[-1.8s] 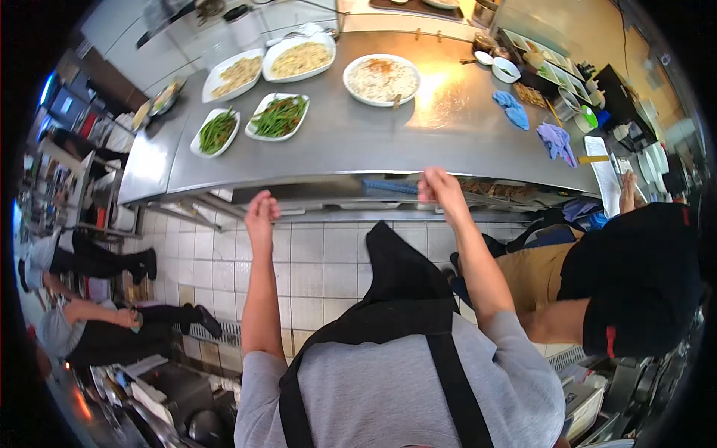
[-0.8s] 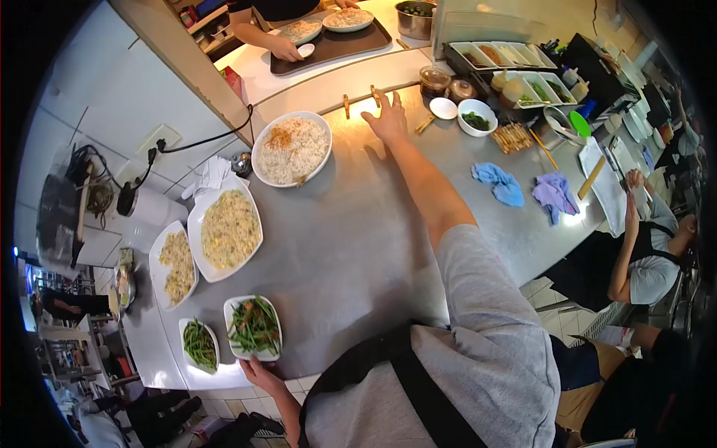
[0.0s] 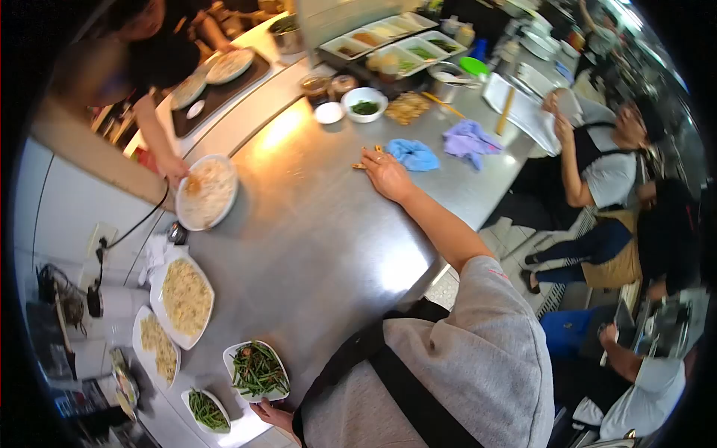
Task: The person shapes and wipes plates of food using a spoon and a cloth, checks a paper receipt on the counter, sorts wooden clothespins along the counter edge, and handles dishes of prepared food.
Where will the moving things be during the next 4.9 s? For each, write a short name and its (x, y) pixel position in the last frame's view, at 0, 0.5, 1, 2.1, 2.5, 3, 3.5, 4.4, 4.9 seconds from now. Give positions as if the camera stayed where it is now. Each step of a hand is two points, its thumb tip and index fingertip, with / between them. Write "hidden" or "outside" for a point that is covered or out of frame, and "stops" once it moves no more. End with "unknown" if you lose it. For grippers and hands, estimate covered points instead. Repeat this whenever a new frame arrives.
square white plate of green beans with red chili: (257, 371) (324, 309) (360, 269) (366, 263) (362, 266) (355, 272) stops
small bunch of wooden clothespins: (367, 160) (414, 141) stops
large white serving spoon: hidden hidden hidden (378, 220) (366, 240) (359, 251) (347, 274) (349, 277) (400, 260)
left hand: (258, 400)/(248, 397) (319, 347)/(303, 347) (350, 320)/(333, 318) (386, 293)/(357, 296) (379, 296)/(351, 292) (350, 308)/(335, 301) (336, 306)/(329, 297) stops
right hand: (369, 169)/(364, 161) (462, 80)/(460, 73) (477, 66)/(476, 66) (417, 231)/(402, 218) (407, 243)/(389, 238) (403, 232)/(384, 234) (393, 237)/(371, 245) (374, 243)/(359, 251) (426, 208)/(411, 226)

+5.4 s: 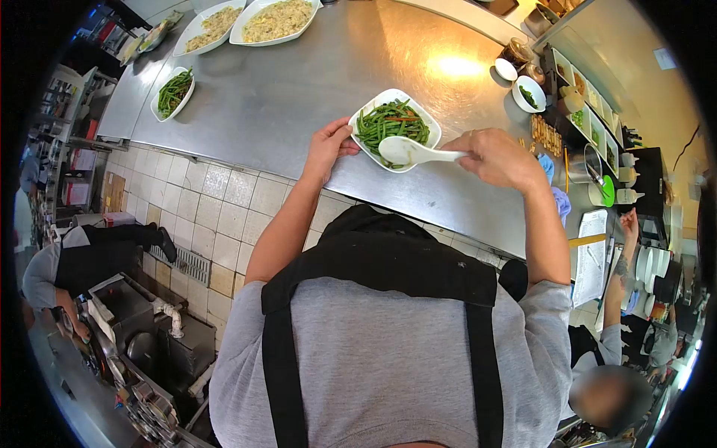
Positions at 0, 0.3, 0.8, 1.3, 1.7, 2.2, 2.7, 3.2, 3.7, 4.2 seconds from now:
square white plate of green beans with red chili: (394, 130) (429, 95) stops
square white plate of green beans: (173, 93) (173, 93) (173, 93) (178, 93) (258, 105) (318, 126) (336, 130) (335, 121) (333, 120) (353, 119)
large white serving spoon: (417, 152) (410, 147) (425, 131) (394, 128) (401, 98) (349, 112) (370, 127) (384, 135) (346, 134) (509, 90)
left hand: (349, 126)/(354, 121) (341, 125)/(345, 119) (175, 116)/(184, 118) (172, 120)/(175, 116) (252, 142)/(249, 131) (324, 165)/(312, 149) (349, 173)/(344, 158) (313, 147)/(309, 134) (303, 144)/(307, 137) (301, 150)/(303, 143)
right hand: (465, 160)/(444, 151) (457, 166)/(441, 152) (445, 179)/(446, 161) (407, 163)/(415, 161) (420, 140)/(417, 117) (390, 146)/(378, 124) (391, 168)/(387, 145) (440, 136)/(427, 130) (396, 130)/(382, 127) (540, 128)/(539, 110)

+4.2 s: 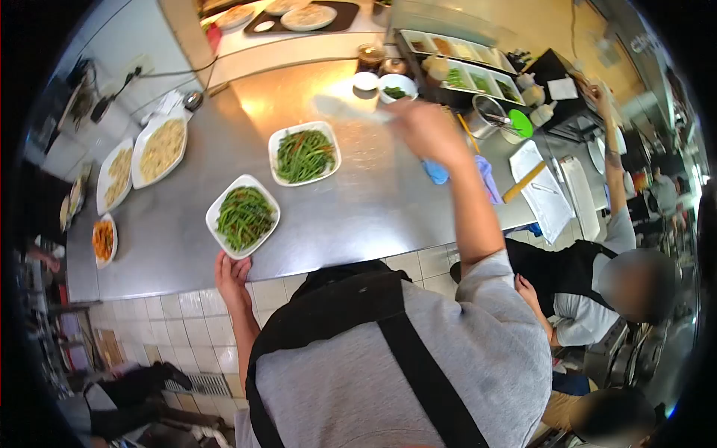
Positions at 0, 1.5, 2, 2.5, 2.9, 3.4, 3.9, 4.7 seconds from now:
square white plate of green beans: (243, 216) (245, 238) (262, 244) (263, 246) (265, 245) (268, 247) stops
blue cloth: (436, 171) (334, 231) (307, 230) (312, 234) (312, 235) (323, 238) (322, 247) (322, 249)
left hand: (225, 257)/(225, 250) (215, 251)/(216, 242) (234, 224)/(235, 217) (231, 232)/(232, 223) (231, 235)/(231, 227) (233, 254)/(232, 244) (245, 223)/(246, 218) (239, 247)/(240, 235)
right hand: (395, 125)/(387, 109) (323, 212)/(326, 207) (264, 202)/(267, 198) (287, 211)/(287, 205) (279, 215)/(277, 210) (317, 219)/(311, 216) (303, 231)/(303, 226) (301, 236)/(305, 232)

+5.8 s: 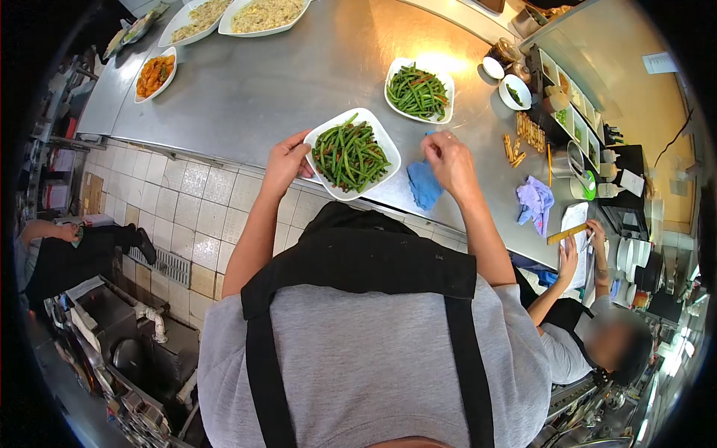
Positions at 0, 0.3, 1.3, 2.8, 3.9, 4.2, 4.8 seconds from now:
square white plate of green beans with red chili: (419, 91) (419, 91) (419, 91) (419, 91) (408, 145) stops
square white plate of green beans: (352, 153) (352, 153) (356, 153) (365, 29) (365, 29) hidden hidden
blue cloth: (423, 183) (427, 172) (399, 181) (463, 191) (468, 154) (453, 136) (436, 119)
left hand: (307, 146)/(314, 134) (308, 146)/(314, 133) (313, 141)/(323, 130) (335, 52)/(329, 48) (387, 111)/(388, 111) (390, 111)/(392, 112) (390, 116)/(395, 109)
right hand: (424, 148)/(427, 148) (416, 159)/(420, 158) (389, 149)/(386, 142) (499, 186)/(496, 173) (458, 122)/(454, 114) (420, 103)/(412, 98) (442, 130)/(431, 126)

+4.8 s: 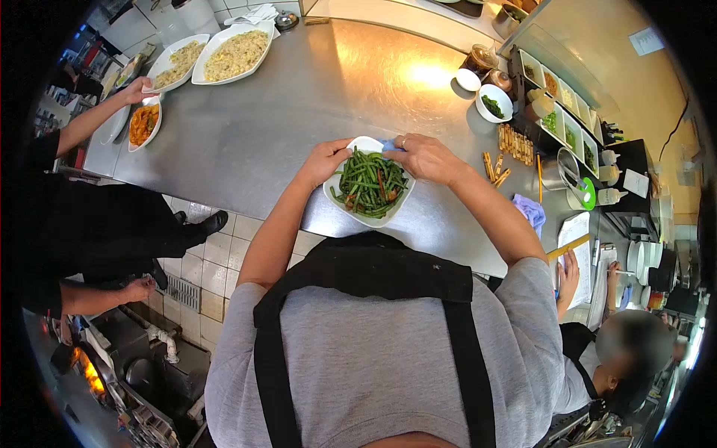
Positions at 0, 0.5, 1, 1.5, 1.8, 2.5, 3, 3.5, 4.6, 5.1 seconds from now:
square white plate of green beans with red chili: (369, 181) (369, 177) (369, 177) (369, 176) (369, 178) (369, 177) (369, 178) (371, 177) (375, 129) (414, 11)
blue cloth: (394, 150) (407, 162) (418, 175) (425, 170) (423, 176) (419, 175) (422, 190) (426, 193) (404, 213) (436, 182)
left hand: (349, 152)/(357, 143) (345, 153)/(351, 143) (336, 157)/(340, 145) (333, 162)/(336, 149) (332, 178)/(333, 167) (348, 153)/(355, 141) (343, 154)/(349, 144) (334, 162)/(337, 150) (342, 143)/(335, 133) (322, 80)/(320, 74)
right hand: (402, 161)/(391, 158) (419, 171)/(406, 162) (420, 172)/(411, 162) (412, 192)/(408, 180) (432, 179)/(424, 166) (427, 173)/(416, 166) (428, 192)/(418, 186) (420, 206)/(411, 198) (412, 210)/(408, 198) (433, 196)/(423, 175)

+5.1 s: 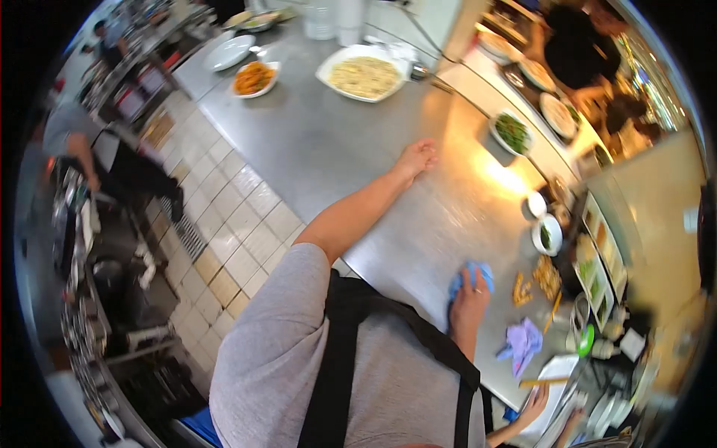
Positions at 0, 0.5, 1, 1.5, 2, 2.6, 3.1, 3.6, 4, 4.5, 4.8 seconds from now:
blue cloth: (472, 280) (485, 278) (497, 317) stops
square white plate of orange fried food: (254, 78) (255, 80) (270, 110) (407, 216) (493, 250) stops
small condiment spoon: hidden hidden hidden hidden hidden (599, 240) (605, 243) (530, 248) (573, 241) hidden hidden
left hand: (429, 148)/(429, 141) (263, 92)/(271, 99) (254, 126)/(258, 127) (365, 230)/(368, 212) (461, 250)/(462, 234) (357, 212)/(356, 201) (360, 212)/(363, 207) (363, 215)/(368, 210) (362, 214)/(366, 210) (358, 212)/(361, 207) (360, 212)/(360, 206)
right hand: (465, 291)/(467, 271) (477, 284)/(488, 266) (504, 314)/(511, 304) (610, 260)/(609, 261) (606, 243)/(603, 244) (604, 248)/(603, 248) (610, 254)/(607, 252) (536, 267)/(536, 261) (577, 258)/(573, 255) (628, 272)/(633, 270) (624, 317)/(627, 331)

